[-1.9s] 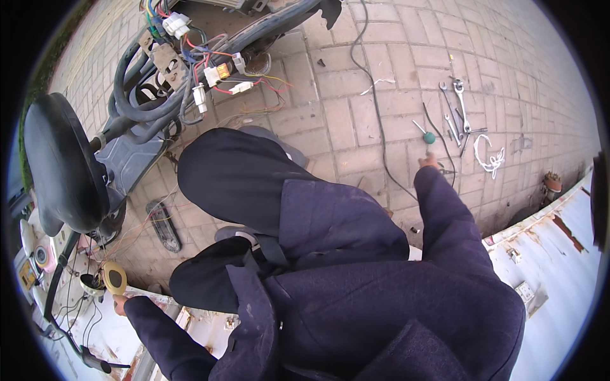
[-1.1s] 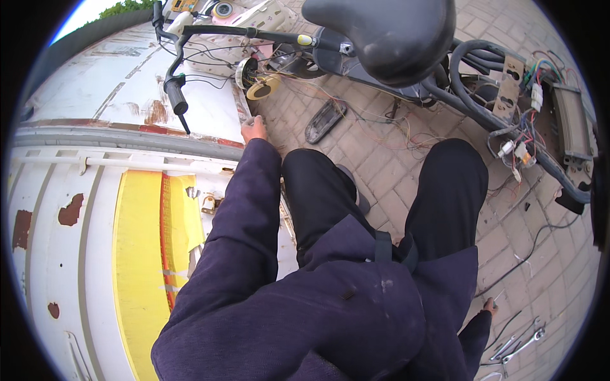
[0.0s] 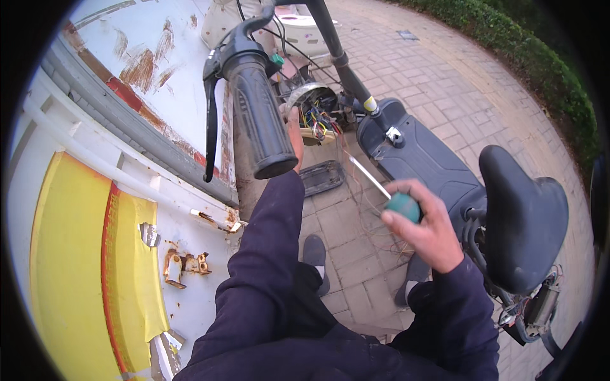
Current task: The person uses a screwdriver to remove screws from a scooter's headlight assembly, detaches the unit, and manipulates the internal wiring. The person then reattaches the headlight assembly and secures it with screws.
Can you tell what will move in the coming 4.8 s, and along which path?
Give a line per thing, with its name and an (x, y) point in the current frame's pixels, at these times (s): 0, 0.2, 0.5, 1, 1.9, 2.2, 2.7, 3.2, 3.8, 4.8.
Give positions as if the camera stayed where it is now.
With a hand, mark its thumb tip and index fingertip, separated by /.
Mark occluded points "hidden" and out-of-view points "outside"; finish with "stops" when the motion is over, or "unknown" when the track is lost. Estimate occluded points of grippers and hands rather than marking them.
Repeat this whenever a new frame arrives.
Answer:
screwdriver with round green handle: (393, 199) (383, 147) (371, 130) (362, 117) (379, 111) (378, 111) (377, 110) (377, 110) (371, 115) (371, 117)
round headlight assembly with colored wires: (313, 107) (317, 112) (324, 114) (318, 110) (326, 109) (327, 108) stops
left hand: (293, 111)/(286, 106) (289, 107)/(296, 106) (286, 116)/(314, 113) (277, 104)/(297, 101) (315, 103)/(310, 100) (320, 102)/(309, 95) (324, 104)/(312, 98) (323, 105)/(312, 99) (331, 114)/(315, 96) (327, 115)/(313, 90)
right hand: (384, 216)/(389, 198) (374, 154)/(379, 144) (364, 142)/(369, 121) (355, 128)/(363, 103) (371, 107)/(376, 103) (372, 104)/(378, 106) (376, 98)/(374, 101) (375, 97)/(375, 102) (376, 99)/(365, 111) (363, 122)/(371, 105)

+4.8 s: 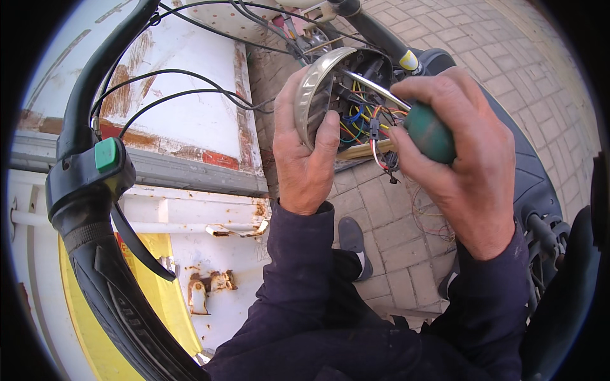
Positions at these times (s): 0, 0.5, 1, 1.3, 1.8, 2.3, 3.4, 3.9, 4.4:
screwdriver with round green handle: (411, 112) (426, 103) (414, 98) (426, 92) (421, 89) (418, 91) (423, 86) (415, 90) (413, 84)
right hand: (395, 128)/(409, 95) (423, 102)/(431, 83) (422, 96)/(421, 76) (433, 88)/(438, 53) (438, 84)/(439, 53) (422, 91)/(434, 45) (424, 98)/(442, 46) (421, 101)/(434, 42) (410, 95)/(427, 39)

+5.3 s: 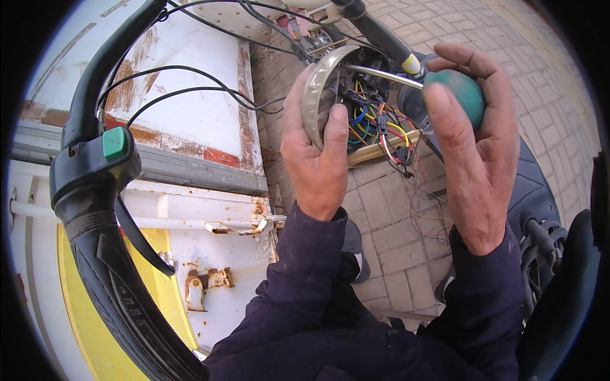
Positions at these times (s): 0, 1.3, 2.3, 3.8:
right hand: (429, 98)/(440, 59) (438, 62)/(438, 43) (425, 111)/(442, 52) (425, 111)/(425, 48)

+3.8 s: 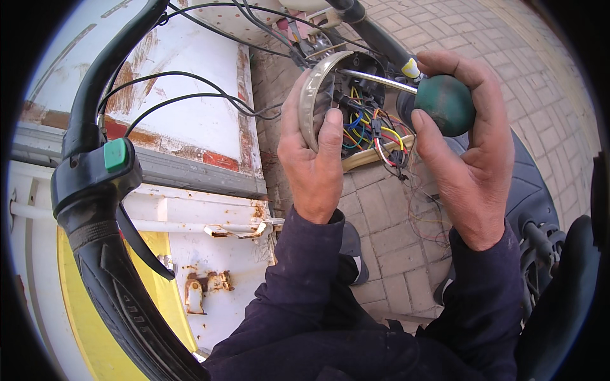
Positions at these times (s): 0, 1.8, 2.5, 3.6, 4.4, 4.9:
screwdriver with round green handle: (420, 93) (429, 122) (422, 94) (419, 87) (415, 89) (412, 89)
round headlight assembly with colored wires: (341, 101) (329, 109) stops
left hand: (336, 111)/(308, 77) (311, 109)/(305, 83) (310, 106)/(306, 81) (317, 102)/(312, 80) stops
right hand: (423, 117)/(424, 54) (419, 82)/(415, 79) (444, 86)/(432, 73) (441, 70)/(426, 68) (437, 73)/(423, 68) (430, 78)/(421, 70)

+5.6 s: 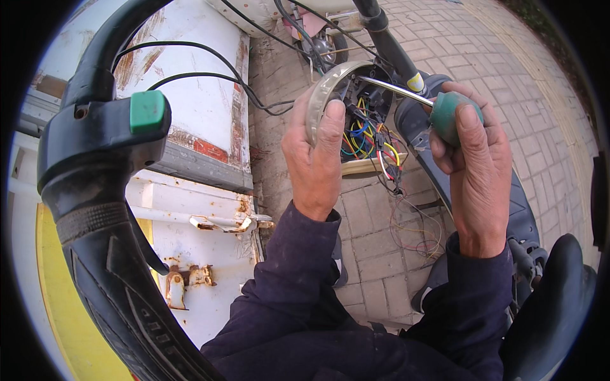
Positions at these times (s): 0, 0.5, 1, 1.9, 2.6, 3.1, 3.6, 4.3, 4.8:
screwdriver with round green handle: (436, 107) (435, 107) (435, 107) (428, 114) (429, 117) (431, 111) (430, 111) (427, 118) (428, 119)
left hand: (339, 102)/(332, 81) (340, 103)/(332, 81) (345, 105)/(335, 81) (347, 113)/(330, 89) (352, 117)/(335, 91) (344, 111)/(330, 85) (341, 109)/(328, 86) (338, 109)/(328, 85) (344, 110)/(329, 83)
right hand: (463, 96)/(443, 89) (463, 97)/(441, 89) (472, 91)/(439, 93) (440, 118)/(441, 92) (452, 110)/(442, 98) (438, 115)/(442, 91) (448, 113)/(440, 89) (434, 122)/(437, 90) (447, 118)/(440, 95)

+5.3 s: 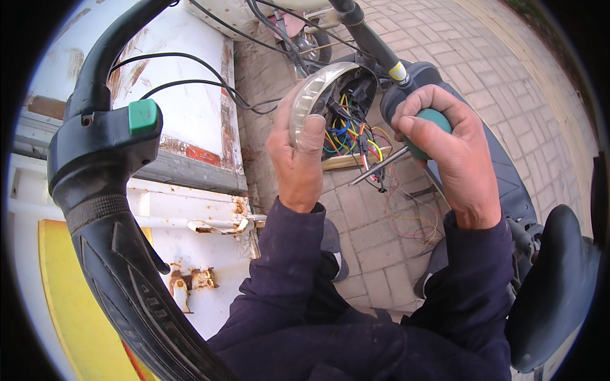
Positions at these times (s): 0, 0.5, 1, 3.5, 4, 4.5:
screwdriver with round green handle: (410, 148) (379, 130) (389, 125) (392, 287) (377, 285) (392, 274)
round headlight assembly with colored wires: (332, 104) (342, 107) (349, 109) hidden hidden hidden
left hand: (323, 114)/(311, 80) (362, 136)/(327, 79) (373, 138)/(331, 75) unknown
right hand: (404, 113)/(401, 117) (368, 78)/(361, 86) (376, 81)/(369, 86) (391, 273)/(392, 276) (375, 273)/(376, 274) (388, 265)/(390, 267)

